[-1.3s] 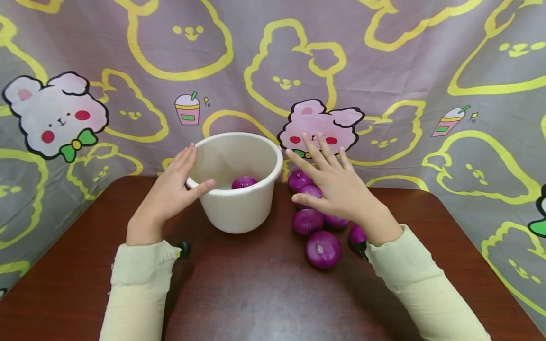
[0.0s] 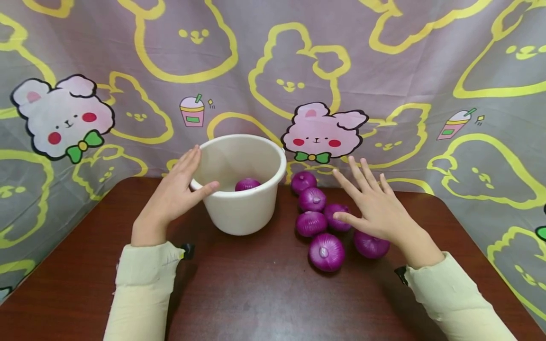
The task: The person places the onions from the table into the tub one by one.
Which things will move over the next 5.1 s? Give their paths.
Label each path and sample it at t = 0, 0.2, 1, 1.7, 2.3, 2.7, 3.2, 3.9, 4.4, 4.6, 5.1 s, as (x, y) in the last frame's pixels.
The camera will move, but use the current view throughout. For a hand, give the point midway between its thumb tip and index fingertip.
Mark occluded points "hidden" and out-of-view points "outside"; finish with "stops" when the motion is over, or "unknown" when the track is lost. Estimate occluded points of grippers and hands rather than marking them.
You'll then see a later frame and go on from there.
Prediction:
right hand: (334, 193) (338, 197) (347, 209) (350, 220) (352, 226) (352, 230) (352, 237) (355, 243) (355, 245) (356, 245) (361, 238)

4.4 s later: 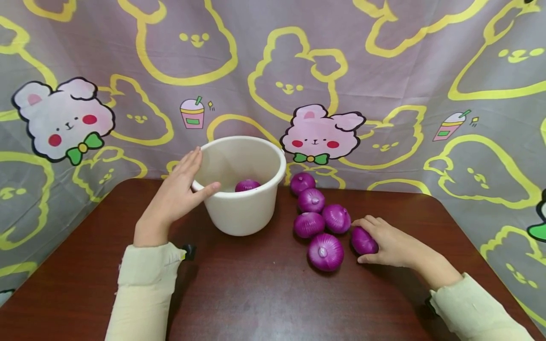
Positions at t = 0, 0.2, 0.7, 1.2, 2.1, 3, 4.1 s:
purple onion: (366, 241) (366, 241) (371, 234) (373, 229) (376, 216) (377, 204) (376, 194)
right hand: (354, 245) (354, 245) (359, 238) (361, 232) (365, 218) (365, 207) (363, 195)

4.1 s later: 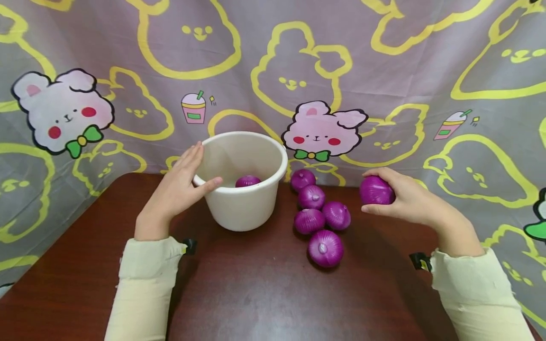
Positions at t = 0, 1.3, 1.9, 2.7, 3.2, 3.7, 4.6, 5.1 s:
purple onion: (377, 191) (359, 184) (339, 180) (318, 174) (309, 170) (298, 168) (282, 163) (271, 157)
right hand: (364, 193) (345, 186) (325, 183) (305, 178) (296, 174) (285, 173) (269, 164) (258, 160)

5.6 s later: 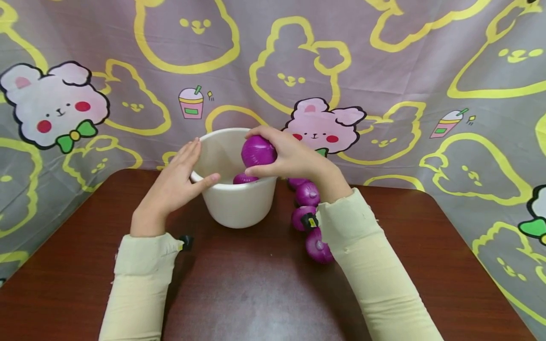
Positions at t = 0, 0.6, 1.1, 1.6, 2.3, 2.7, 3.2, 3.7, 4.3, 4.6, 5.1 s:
purple onion: (258, 153) (246, 154) (243, 156) hidden hidden hidden hidden hidden hidden hidden hidden
right hand: (245, 155) (233, 156) (231, 157) (233, 152) (242, 154) (249, 166) (265, 185) (279, 207) (292, 230) (300, 233) (305, 238)

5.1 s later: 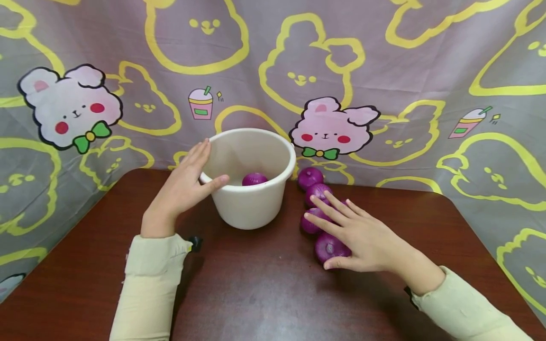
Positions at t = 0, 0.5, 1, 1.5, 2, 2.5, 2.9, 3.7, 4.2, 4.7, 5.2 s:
purple onion: (332, 248) (332, 248) (332, 248) (332, 248) (332, 248) (332, 253) (331, 253) (330, 251) (327, 246) (326, 243) (325, 239)
right hand: (315, 242) (313, 255) (315, 259) (320, 262) (320, 265) (321, 263) (320, 263) (319, 261) (317, 258) (316, 253) (315, 248)

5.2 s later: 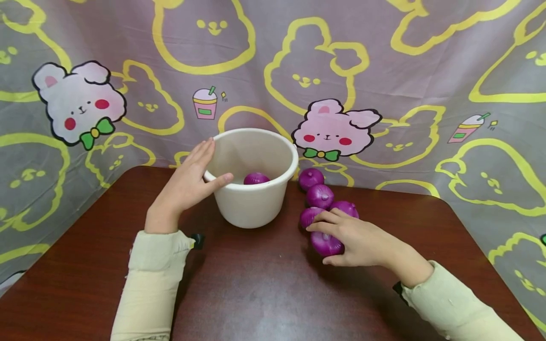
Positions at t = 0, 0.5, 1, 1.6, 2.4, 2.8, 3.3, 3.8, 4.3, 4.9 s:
purple onion: (327, 240) (327, 232) (327, 227) (330, 222) (335, 210) (336, 202) (341, 190) (338, 185) (331, 180) (322, 175)
right hand: (315, 248) (312, 240) (313, 236) (314, 230) (318, 214) (320, 208) (324, 195) (320, 191) (314, 186) (304, 180)

